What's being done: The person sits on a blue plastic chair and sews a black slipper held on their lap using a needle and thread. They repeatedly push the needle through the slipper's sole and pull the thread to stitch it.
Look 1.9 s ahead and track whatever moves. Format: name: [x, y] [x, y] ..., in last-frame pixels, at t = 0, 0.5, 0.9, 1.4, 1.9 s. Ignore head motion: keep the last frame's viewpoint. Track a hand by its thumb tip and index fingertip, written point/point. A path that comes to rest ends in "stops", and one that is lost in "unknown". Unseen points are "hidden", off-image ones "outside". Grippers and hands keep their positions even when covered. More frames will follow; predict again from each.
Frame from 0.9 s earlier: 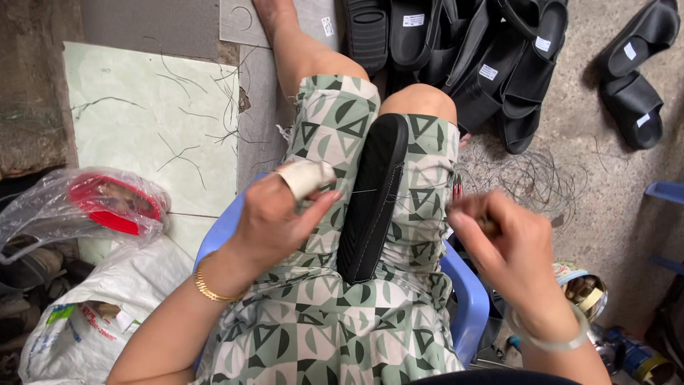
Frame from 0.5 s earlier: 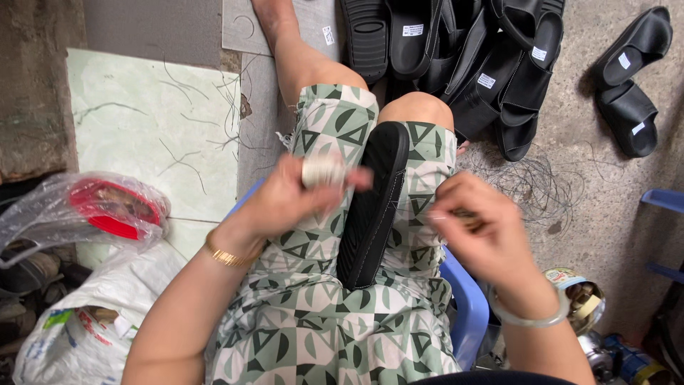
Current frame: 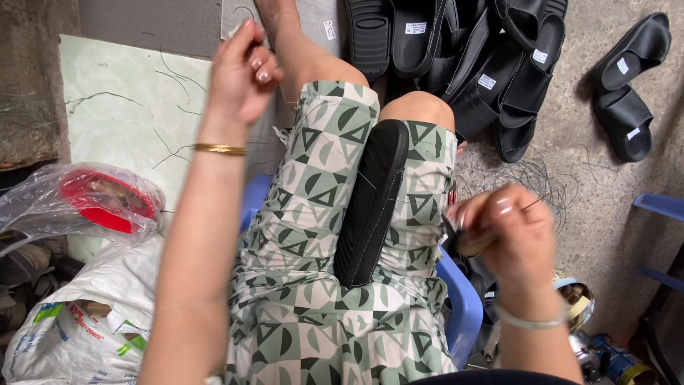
wooden-handled sewing awl: [473, 242] [461, 228] [453, 218] [440, 215] [428, 211]
thin black sewing thread: [363, 180] [366, 191] [372, 191] [379, 192] [386, 193]
left hand: [248, 26]/[253, 44] [383, 229]/[391, 128] [388, 229]/[401, 129] [388, 230]/[401, 133] [370, 194]/[378, 169]
right hand: [492, 208]/[492, 214] [435, 231]/[411, 194] [446, 239]/[408, 193] [409, 221]/[411, 199] [413, 216]/[425, 179]

